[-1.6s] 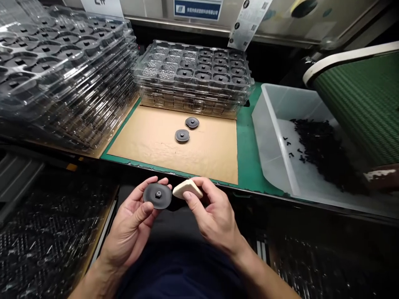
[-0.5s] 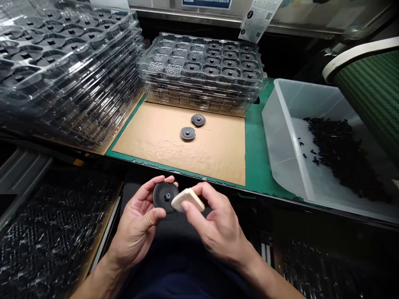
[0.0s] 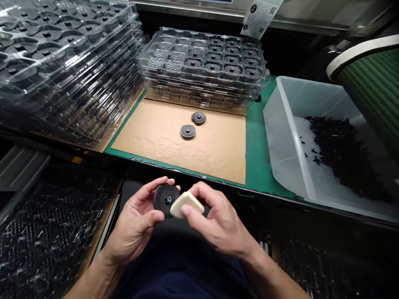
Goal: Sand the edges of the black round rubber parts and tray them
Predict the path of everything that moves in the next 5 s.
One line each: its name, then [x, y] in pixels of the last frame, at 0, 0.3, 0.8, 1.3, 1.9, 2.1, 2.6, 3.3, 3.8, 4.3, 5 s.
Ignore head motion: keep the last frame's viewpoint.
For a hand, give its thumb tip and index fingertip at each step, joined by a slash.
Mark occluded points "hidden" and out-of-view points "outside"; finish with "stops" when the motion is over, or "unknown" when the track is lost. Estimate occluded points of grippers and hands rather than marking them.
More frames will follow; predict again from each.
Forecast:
beige sanding sponge: [186, 204] [185, 207] [187, 197] [187, 209] [182, 200] [191, 203] [186, 197] [171, 210] [185, 193] [168, 204] [182, 190]
black round rubber part: [166, 200] [168, 203] [166, 202] [166, 202] [173, 216] [171, 206] [169, 206] [169, 221] [168, 197] [167, 217] [166, 197]
left hand: [167, 208]/[165, 178] [161, 202]/[167, 180] [158, 191]/[168, 183] [161, 190]/[171, 185] [170, 195]/[183, 202] [166, 192]/[178, 188] [165, 191]/[177, 188] [169, 196]/[178, 208] [162, 192]/[167, 179] [163, 193]/[175, 196] [160, 201]/[161, 178]
right hand: [186, 203]/[190, 207] [184, 206]/[188, 211] [189, 200]/[195, 207] [188, 206]/[196, 212] [187, 203]/[180, 204] [191, 201]/[192, 215] [189, 198]/[189, 210] [179, 207]/[170, 209] [186, 195]/[189, 205] [177, 204]/[175, 208] [183, 189]/[186, 200]

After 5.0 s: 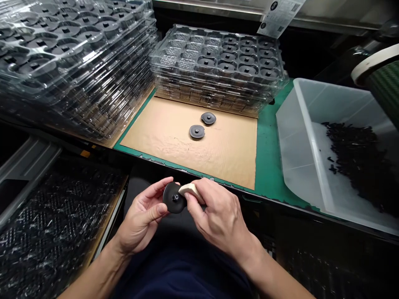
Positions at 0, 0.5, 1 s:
beige sanding sponge: [191, 192] [196, 185] [191, 223]
black round rubber part: [175, 198] [184, 210] [182, 200]
left hand: [169, 202]/[170, 178] [174, 203]/[184, 188] [182, 195]/[184, 180]
right hand: [193, 191]/[195, 202] [200, 190]/[192, 185] [190, 203]/[190, 222]

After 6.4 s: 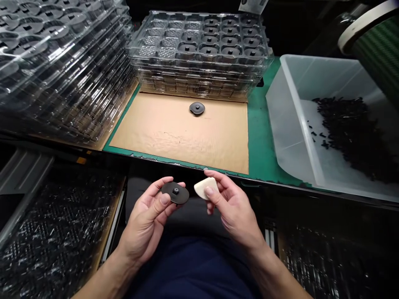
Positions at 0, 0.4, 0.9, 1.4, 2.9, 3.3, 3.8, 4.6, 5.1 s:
beige sanding sponge: [206, 188] [202, 199] [201, 196] [200, 197] [195, 203] [195, 202] [193, 201] [188, 197] [189, 198]
black round rubber part: [175, 193] [176, 199] [173, 198] [173, 199] [173, 207] [174, 209] [177, 210] [174, 207] [173, 197]
left hand: [170, 191]/[171, 179] [177, 206]/[169, 180] [176, 208]/[165, 181] [176, 209]/[166, 180] [165, 191]/[177, 185] [168, 191]/[180, 189] [173, 192]/[188, 194] [170, 191]/[183, 194] [169, 190]/[177, 179]
right hand: [205, 185]/[202, 174] [204, 199]/[197, 201] [200, 200]/[198, 204] [201, 201]/[200, 206] [197, 204]/[203, 217] [196, 202]/[200, 215] [194, 204]/[196, 215] [190, 200]/[188, 207] [189, 197]/[196, 209]

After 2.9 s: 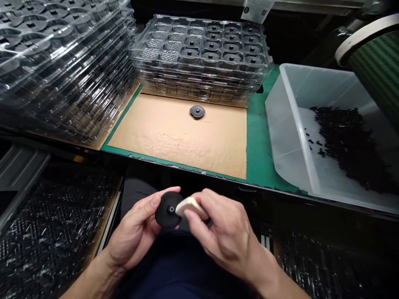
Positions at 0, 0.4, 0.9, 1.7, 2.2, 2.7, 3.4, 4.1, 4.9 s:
beige sanding sponge: [191, 208] [191, 206] [189, 205] [185, 200] [186, 202] [188, 199] [177, 207] [180, 198] [199, 199]
black round rubber part: [169, 210] [169, 212] [173, 214] [170, 211] [170, 200] [173, 198] [170, 216] [175, 191] [173, 197]
left hand: [161, 194]/[174, 188] [164, 194]/[177, 192] [170, 196]/[185, 198] [167, 194]/[180, 198] [165, 193]/[174, 182] [168, 196]/[173, 184] [168, 197]/[179, 206] [176, 207]/[172, 179] [166, 202]/[171, 175]
right hand: [193, 209]/[199, 221] [193, 206]/[195, 220] [191, 209]/[192, 219] [187, 204]/[184, 211] [186, 201]/[192, 214] [185, 200]/[188, 211] [182, 205]/[177, 208] [181, 199]/[181, 208] [198, 190]/[192, 192]

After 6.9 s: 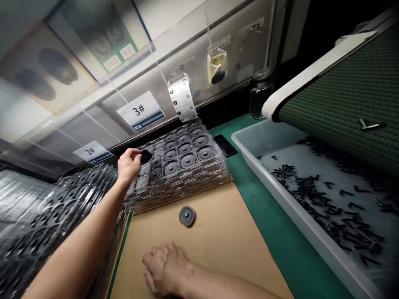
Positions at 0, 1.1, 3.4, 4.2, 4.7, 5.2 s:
black round rubber part: [145, 156] [158, 154] stops
black round rubber part: [187, 216] [191, 217] outside outside outside outside
left hand: [145, 149]/[142, 150] [197, 223]/[193, 201] unknown
right hand: [145, 278]/[149, 267] [149, 277]/[152, 272] outside unknown

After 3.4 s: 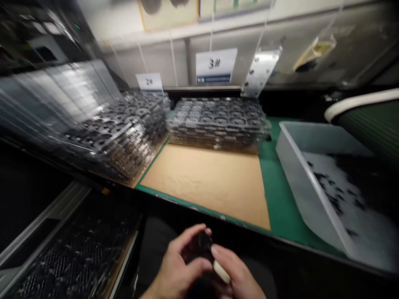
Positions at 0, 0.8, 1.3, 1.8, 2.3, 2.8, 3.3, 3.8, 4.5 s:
beige sanding sponge: [221, 272] [217, 250] [213, 246] [212, 243] [209, 253] [207, 251] [210, 256] [208, 247] [210, 249]
black round rubber part: [205, 247] [188, 242] [184, 242] [185, 242] [188, 246] [186, 248] [187, 250] [191, 263] [194, 264]
left hand: [212, 270]/[206, 229] [194, 248]/[190, 223] [191, 249]/[186, 220] [193, 250]/[186, 219] [194, 257]/[189, 221] [181, 236]/[191, 225] [184, 232]/[195, 229] [192, 242]/[204, 240] [194, 243]/[205, 244]
right hand: [210, 244]/[208, 262] [218, 257]/[212, 250] [214, 255]/[208, 249] [214, 251]/[208, 247] [210, 252]/[208, 263] [207, 252]/[211, 266] [211, 253]/[214, 268] [214, 252]/[206, 255] [212, 254]/[208, 263]

